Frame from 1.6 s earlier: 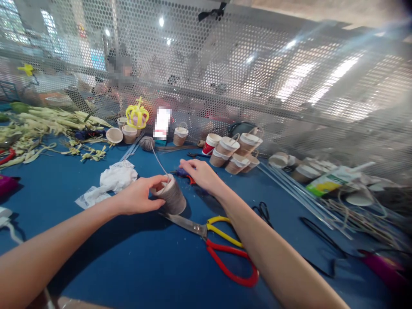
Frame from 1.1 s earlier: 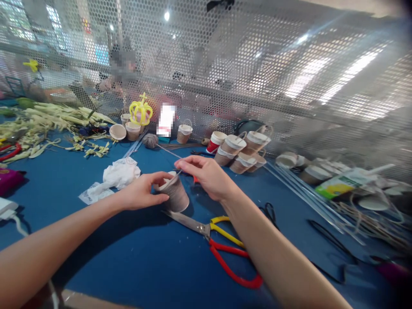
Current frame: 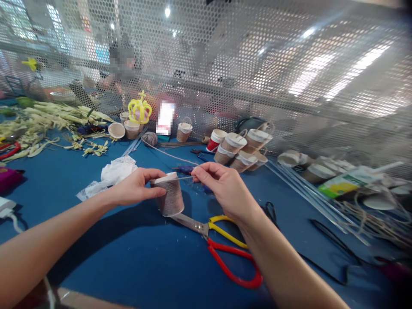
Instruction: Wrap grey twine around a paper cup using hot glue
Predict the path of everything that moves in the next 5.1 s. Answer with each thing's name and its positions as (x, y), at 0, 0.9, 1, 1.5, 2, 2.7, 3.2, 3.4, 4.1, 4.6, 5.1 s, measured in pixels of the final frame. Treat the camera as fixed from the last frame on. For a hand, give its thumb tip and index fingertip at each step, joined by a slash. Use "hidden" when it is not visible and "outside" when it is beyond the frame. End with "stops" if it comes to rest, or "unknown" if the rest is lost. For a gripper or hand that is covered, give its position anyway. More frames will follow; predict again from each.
twine-wrapped paper cup: (170, 195) (175, 203) (176, 204) (177, 187) (174, 185) (170, 189) (165, 195) (165, 194) (173, 190) stops
blue hot glue gun: (187, 171) (187, 171) (187, 171) (187, 171) (187, 171) (187, 171) (187, 171) (187, 171) (187, 171) (200, 166) (213, 196)
grey twine strand: (176, 157) (165, 162) (165, 162) (155, 162) (155, 162) (152, 163) (148, 162) (147, 162) (153, 164) stops
left hand: (166, 191)/(172, 186) (168, 200)/(174, 193) (169, 201)/(174, 195) (166, 190)/(169, 187) (166, 189)/(168, 191) (164, 183)/(157, 192) (167, 180)/(157, 191) (165, 178)/(159, 190) (167, 193)/(171, 190) (167, 192)/(168, 192) (168, 193)/(172, 191)
right hand: (193, 168)/(193, 176) (185, 172)/(186, 181) (183, 173)/(187, 181) (178, 181)/(171, 178) (166, 199)/(171, 175) (163, 205)/(169, 179) (160, 210)/(165, 183) (160, 209)/(165, 182) (186, 177)/(191, 166) (203, 178)/(206, 169) (198, 203)/(197, 210)

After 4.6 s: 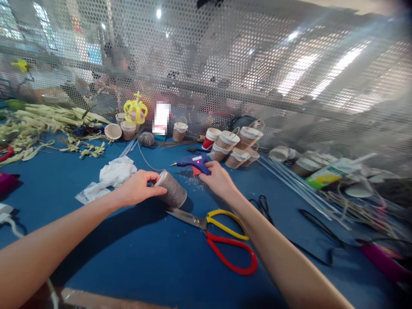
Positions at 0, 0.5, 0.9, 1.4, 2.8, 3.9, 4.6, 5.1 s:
blue hot glue gun: (197, 163) (211, 188) (209, 194) (206, 198) (211, 197) (197, 211) (197, 211) (203, 205)
left hand: (167, 190)/(167, 189) (168, 190)/(171, 188) (170, 191)/(175, 187) (170, 192)/(177, 187) (167, 181)/(162, 191) stops
right hand: (200, 175)/(203, 166) (197, 198)/(196, 205) (197, 203)/(200, 214) (200, 204)/(196, 206) (203, 210)/(195, 212) (200, 216)/(197, 219) (201, 216)/(199, 220) (201, 211)/(200, 214)

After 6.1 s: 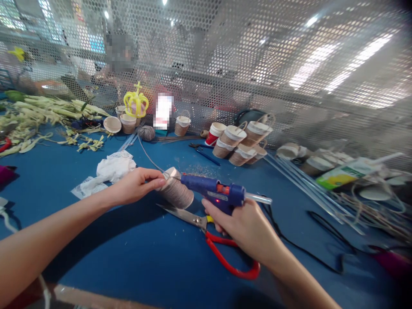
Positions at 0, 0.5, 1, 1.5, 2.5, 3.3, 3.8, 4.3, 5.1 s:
blue hot glue gun: (217, 191) (213, 197) (199, 210) (199, 212) (211, 164) hidden hidden hidden hidden
grey twine strand: (150, 159) (150, 159) (150, 159) (150, 159) (150, 159) (152, 156) (161, 149) (163, 158) (165, 162)
left hand: (165, 181)/(161, 191) (166, 180)/(161, 191) (166, 179)/(161, 191) (166, 180)/(161, 190) (167, 197)/(172, 186) (164, 194)/(170, 192) (167, 193)/(175, 186) (167, 193)/(176, 183) (168, 196)/(177, 189)
right hand: (208, 196)/(204, 204) (207, 202)/(204, 208) (199, 214)/(195, 219) (201, 217)/(200, 223) (204, 168)/(205, 176) (160, 152)/(165, 175) (177, 165)/(178, 168) (187, 167)/(189, 172) (188, 164)/(188, 167)

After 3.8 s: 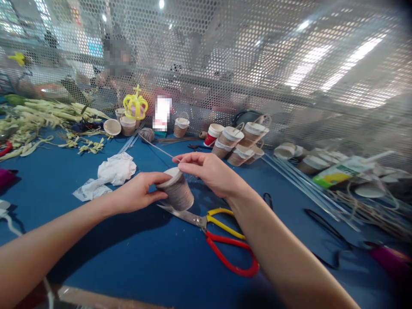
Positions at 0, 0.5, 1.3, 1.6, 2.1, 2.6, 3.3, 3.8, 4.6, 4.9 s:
twine-wrapped paper cup: (178, 190) (177, 190) (178, 195) (180, 197) (182, 194) (177, 183) (176, 189) (167, 195) (175, 190) (173, 188)
grey twine strand: (162, 151) (164, 159) (165, 163) (164, 164) (161, 162) (155, 159) (155, 159) (153, 161) (150, 155) (150, 155)
left hand: (167, 193)/(175, 187) (168, 193)/(176, 183) (168, 196)/(177, 189) (168, 197)/(175, 193) (168, 195)/(174, 191) (169, 191)/(171, 184) (172, 194)/(169, 190) (169, 178)/(158, 190) (167, 177)/(161, 189) (172, 194)/(171, 192)
right hand: (177, 166)/(178, 169) (187, 168)/(189, 173) (188, 165)/(188, 167) (185, 168)/(185, 170) (185, 160)/(185, 172) (172, 192)/(176, 176) (171, 200)/(178, 177) (172, 207)/(172, 182) (172, 202)/(178, 178) (169, 202)/(177, 179)

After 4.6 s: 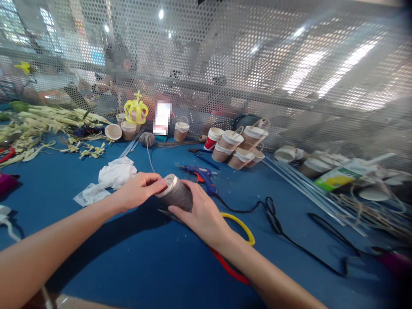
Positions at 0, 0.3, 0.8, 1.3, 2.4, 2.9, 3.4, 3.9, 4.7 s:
blue hot glue gun: (202, 174) (202, 174) (201, 173) (220, 173) (205, 199) (203, 201) (206, 199) (211, 196) (212, 196)
left hand: (167, 181)/(162, 193) (172, 199)/(171, 196) (170, 196)/(169, 197) (170, 194)/(169, 197) (171, 193)/(176, 190) (171, 193)/(176, 184) (172, 194)/(176, 184) (169, 196)/(173, 182) (172, 197)/(178, 186)
right hand: (172, 206)/(178, 182) (170, 207)/(177, 183) (203, 183)/(206, 181) (206, 185)/(209, 192) (203, 204)/(197, 207) (201, 206)/(196, 204) (203, 206)/(196, 205) (203, 202)/(201, 205) (203, 204)/(202, 209)

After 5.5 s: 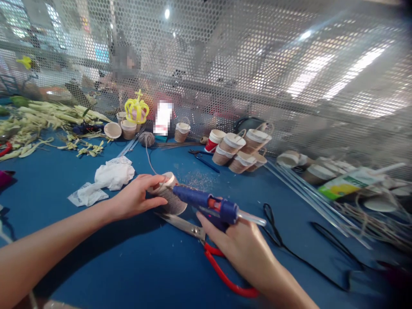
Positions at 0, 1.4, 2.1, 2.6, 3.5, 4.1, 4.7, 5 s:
blue hot glue gun: (209, 204) (213, 198) (209, 202) (204, 207) (210, 205) (211, 169) hidden hidden
grey twine strand: (149, 160) (149, 160) (149, 160) (149, 160) (149, 160) (149, 160) (153, 162) (158, 151)
left hand: (166, 200)/(170, 184) (165, 203)/(170, 181) (166, 204)/(171, 184) (166, 204)/(172, 184) (167, 204)/(171, 184) (166, 204)/(169, 181) (167, 209)/(174, 190) (166, 203)/(172, 185)
right hand: (204, 210)/(201, 215) (204, 206)/(203, 211) (203, 210)/(202, 216) (201, 214)/(198, 216) (202, 214)/(201, 217) (205, 171)/(209, 182) (158, 159)/(161, 180) (165, 157)/(168, 164)

